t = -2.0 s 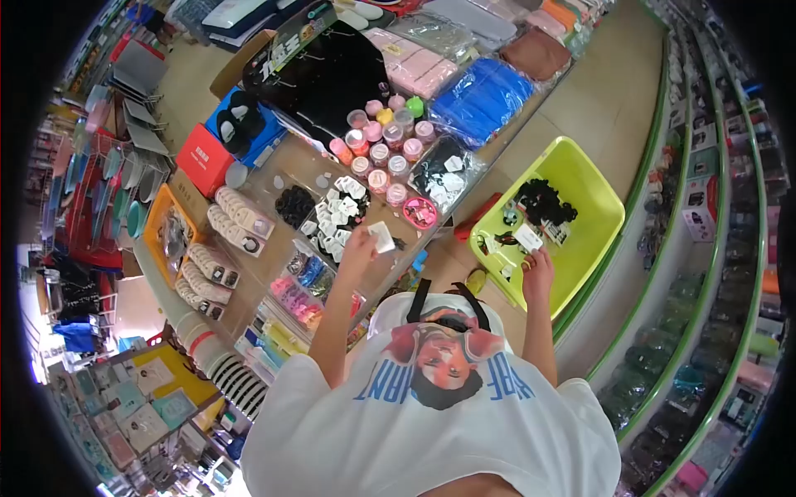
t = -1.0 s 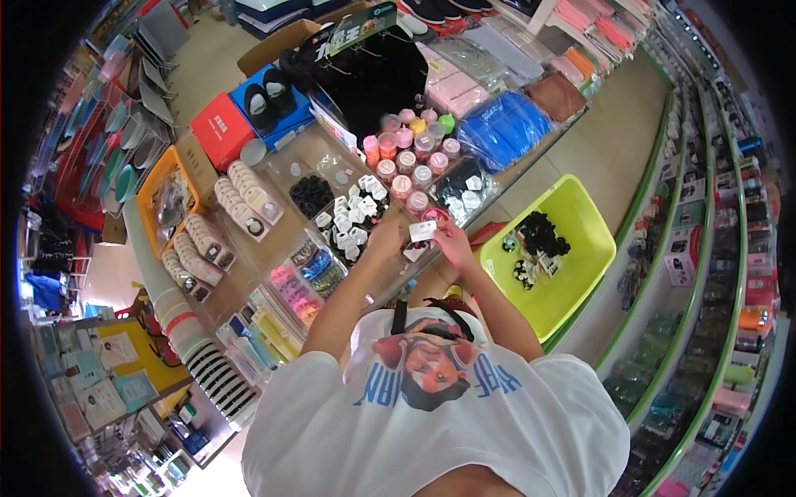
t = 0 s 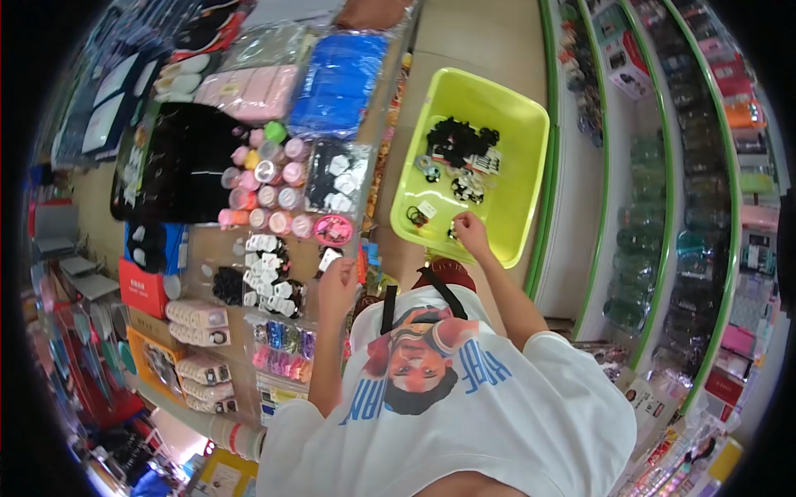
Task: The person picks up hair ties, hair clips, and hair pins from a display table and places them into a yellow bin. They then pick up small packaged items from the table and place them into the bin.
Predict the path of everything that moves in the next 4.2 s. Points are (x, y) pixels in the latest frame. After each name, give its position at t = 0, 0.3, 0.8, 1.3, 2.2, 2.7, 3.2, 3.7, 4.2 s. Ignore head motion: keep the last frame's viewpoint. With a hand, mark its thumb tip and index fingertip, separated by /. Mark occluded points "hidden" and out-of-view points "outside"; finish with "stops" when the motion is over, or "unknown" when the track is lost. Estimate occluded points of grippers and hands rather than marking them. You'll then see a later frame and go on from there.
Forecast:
thin dark hair ties with tag: (420, 214) (420, 214) (426, 221) (451, 188) (323, 261) (320, 258) (316, 256) (329, 258) (329, 258)
black-and-white hair tie with tag: (453, 231) (453, 231) (449, 233) (462, 229) (348, 224) (269, 273) hidden hidden hidden
left hand: (354, 269)/(352, 263) (437, 214)/(437, 207) (426, 217)/(422, 204) (447, 193)/(442, 191) (319, 274)/(311, 272) (320, 277)/(313, 267) (323, 281)/(304, 269) (393, 223)/(392, 217) (459, 186)/(449, 182)
right hand: (456, 221)/(456, 220) (471, 240)/(475, 241) (448, 230)/(457, 225) (463, 223)/(468, 217) (339, 231)/(343, 221) (274, 274)/(269, 272) (309, 265)/(304, 252) (476, 230)/(476, 228) (476, 192)/(488, 195)

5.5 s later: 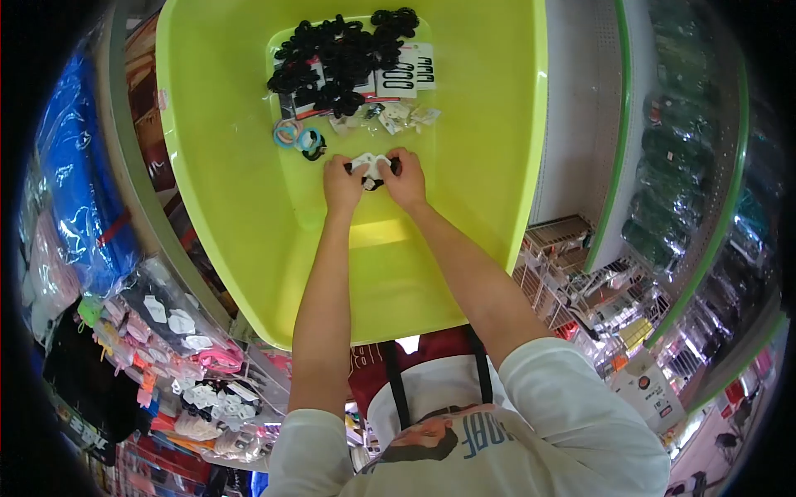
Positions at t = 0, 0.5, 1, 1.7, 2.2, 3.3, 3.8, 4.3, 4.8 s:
bunch of black-and-white tagged hair ties: (362, 166) (329, 273) (250, 429) (188, 410) hidden hidden hidden hidden hidden
bunch of black-and-white tagged hair ties: (386, 166) (390, 172) (405, 212) (254, 434) (211, 404) hidden hidden hidden hidden
black-and-white hair tie with tag: (312, 147) (312, 147) (312, 147) (312, 147) (312, 147) (312, 147) (313, 142) (326, 194) (263, 374)
black-and-white hair tie with tag: hidden hidden hidden hidden hidden (405, 228) (401, 186) (400, 186) (402, 204)
left hand: (365, 165)/(348, 162) (332, 278)/(327, 266) (252, 436)/(248, 425) (197, 407)/(189, 409) (250, 459)/(243, 459) (318, 393)/(314, 382) (315, 150)/(302, 154) (322, 197)/(313, 194) (269, 370)/(270, 346)
right hand: (381, 163)/(392, 158) (398, 166)/(400, 162) (412, 208)/(423, 205) (254, 452)/(255, 442) (215, 412)/(211, 407) (414, 266)/(425, 258) (393, 194)/(414, 177) (393, 192)/(414, 176) (399, 194)/(410, 188)

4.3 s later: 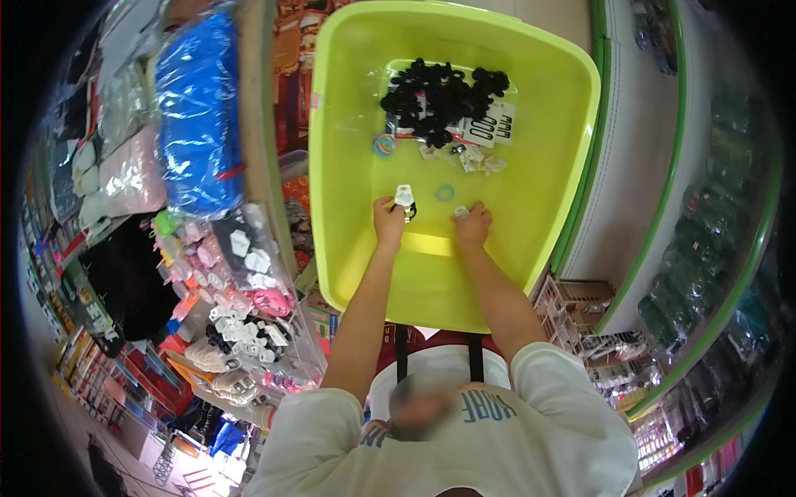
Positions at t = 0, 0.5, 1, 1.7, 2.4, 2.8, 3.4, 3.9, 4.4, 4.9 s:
black-and-white hair tie with tag: (404, 203) (325, 316) (230, 335) hidden hidden hidden hidden hidden hidden hidden
black-and-white hair tie with tag: (461, 214) (459, 228) (322, 300) (230, 349) hidden hidden hidden hidden hidden hidden
teal hair tie: (444, 193) (444, 193) (444, 193) (444, 193) (444, 193) (444, 193) (444, 193) (461, 198) stops
left hand: (400, 204)/(393, 199) (332, 313)/(337, 297) (240, 330)/(234, 326) (266, 393)/(258, 389) (241, 358)/(235, 354) (251, 346)/(235, 343) (390, 222)/(386, 204) (397, 162)/(382, 147) (398, 153)/(390, 147) (393, 154)/(382, 151)
right hand: (454, 217)/(474, 209) (459, 220)/(469, 218) (322, 302)/(333, 292) (248, 353)/(242, 350) (341, 355)/(340, 349) (361, 354)/(361, 346) (463, 220)/(471, 214) (466, 197)/(474, 196) stops

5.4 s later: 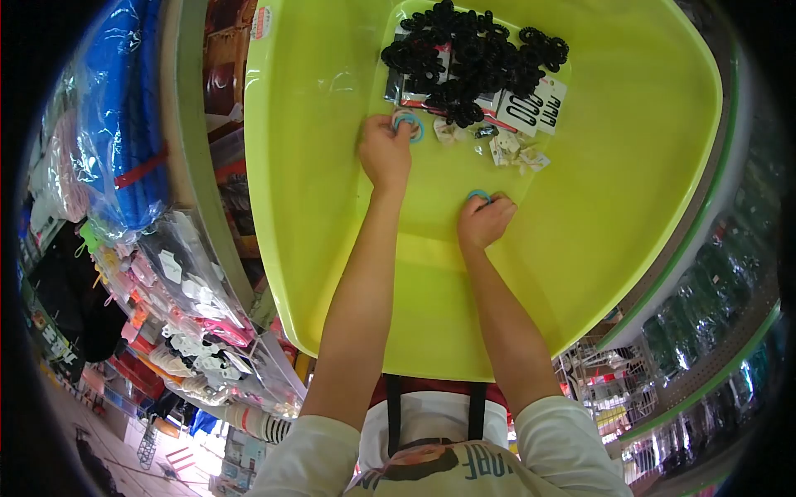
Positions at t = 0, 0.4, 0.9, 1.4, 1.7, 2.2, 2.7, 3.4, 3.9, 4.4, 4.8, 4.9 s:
bunch of blue and pink hair ties: (407, 127) (416, 166) (353, 415) outside outside outside outside (265, 437) (261, 427) (255, 400) (258, 393) (262, 390)
teal hair tie: (478, 198) (478, 195) (460, 226) outside outside outside (237, 495) (270, 426) (259, 411) (252, 383) hidden hidden
left hand: (406, 121)/(387, 119) (413, 165)/(399, 164) (365, 401)/(340, 371) outside outside outside outside/(224, 493) (266, 445)/(257, 435) (254, 438)/(250, 430) (264, 433)/(261, 420) (270, 445)/(269, 434) (274, 444)/(274, 434)
right hand: (485, 199)/(494, 198) (487, 199)/(496, 199) (465, 237)/(477, 229) outside outside outside outside (272, 455)/(253, 436) (256, 437)/(246, 422) (251, 413)/(241, 402) (261, 408)/(248, 401) (264, 404)/(250, 397)

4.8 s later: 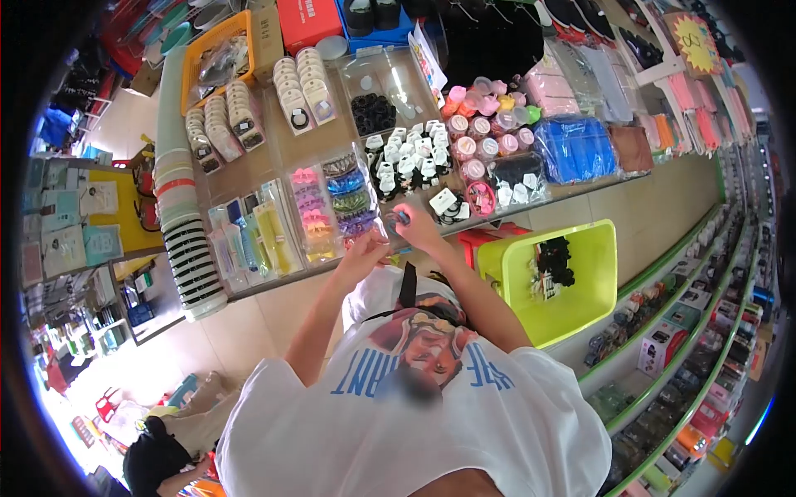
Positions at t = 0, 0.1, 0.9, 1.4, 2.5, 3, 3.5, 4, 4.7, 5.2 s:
cream hair clip on card: (538, 268) (538, 268) (538, 268) (537, 266) (512, 260) (416, 107) (411, 110) (412, 102) stops
cream hair clip on card: (535, 299) (535, 299) (535, 299) (538, 301) (517, 304) (517, 249) (436, 123) (411, 111) stops
left hand: (386, 247)/(386, 241) (391, 251)/(391, 247) (532, 281)/(527, 278) (534, 268)/(531, 258) (519, 260)/(514, 252) (426, 112)/(413, 104) (422, 131)/(417, 123) (419, 134)/(418, 122) (550, 291)/(550, 289) (532, 286)/(532, 278)
right hand: (399, 226)/(398, 210) (404, 228)/(403, 212) (534, 300)/(534, 298) (544, 290)/(555, 295) (530, 296)/(527, 299) (520, 250)/(519, 249) (433, 119)/(446, 114) (482, 210)/(479, 209) (537, 301)/(537, 304) (539, 298)/(538, 299)

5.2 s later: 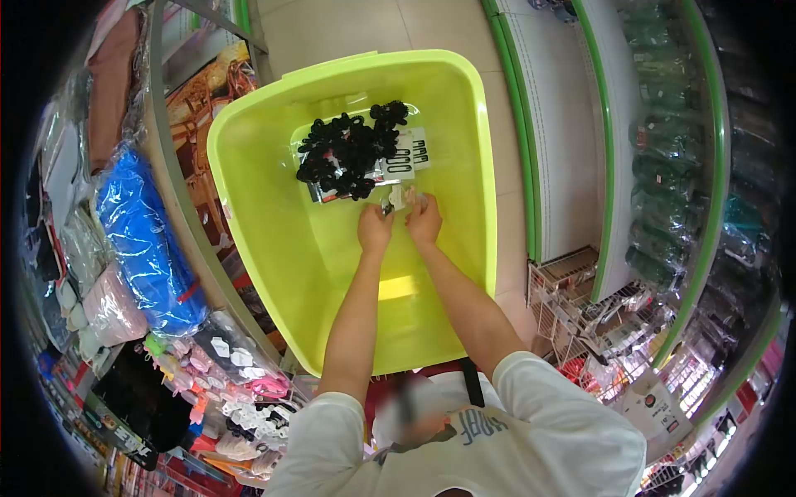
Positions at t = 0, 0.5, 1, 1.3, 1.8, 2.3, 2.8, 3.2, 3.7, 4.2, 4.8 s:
dark hair clip on card: (387, 207) (352, 261) (246, 440) (214, 420) (214, 455) hidden hidden hidden hidden hidden hidden
cream hair clip on card: (413, 199) (399, 240) (326, 354) (290, 414) (219, 459) hidden hidden hidden hidden hidden hidden
cream hair clip on card: (398, 196) (398, 196) (398, 196) (398, 196) (398, 196) (398, 196) (398, 196) (389, 198) (350, 274) (228, 430) hidden
left hand: (393, 214)/(380, 209) (351, 276)/(347, 269) (250, 454)/(242, 440) (223, 424)/(220, 421) (266, 461)/(259, 460) (298, 469)/(292, 463) (343, 342)/(339, 334) (369, 283)/(366, 277) (343, 290)/(346, 280) (232, 445)/(230, 441) (242, 444)/(240, 440)
right hand: (417, 200)/(421, 194) (401, 235)/(401, 227) (328, 343)/(327, 332) (293, 408)/(289, 395) (219, 454)/(216, 446) (274, 463)/(274, 460) (386, 241)/(396, 227) (392, 200)/(407, 196) (368, 299)/(368, 293) (363, 316)/(370, 309) (395, 318)/(401, 311)

